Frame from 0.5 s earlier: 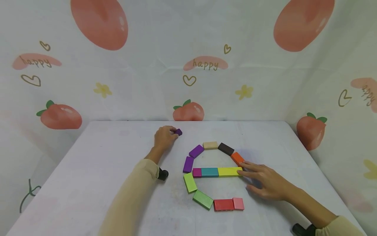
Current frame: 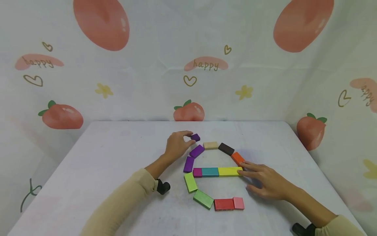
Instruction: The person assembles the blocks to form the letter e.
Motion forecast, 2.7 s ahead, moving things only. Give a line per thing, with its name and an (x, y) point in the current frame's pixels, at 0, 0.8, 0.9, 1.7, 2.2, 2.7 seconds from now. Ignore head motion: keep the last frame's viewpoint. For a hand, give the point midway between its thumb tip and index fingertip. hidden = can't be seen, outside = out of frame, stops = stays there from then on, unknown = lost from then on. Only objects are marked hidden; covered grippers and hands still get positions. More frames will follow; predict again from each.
small dark purple square block: (196, 138) (240, 182) (243, 186) (251, 202) stops
left hand: (193, 138) (238, 183) (242, 187) (250, 203) (250, 204) (248, 199)

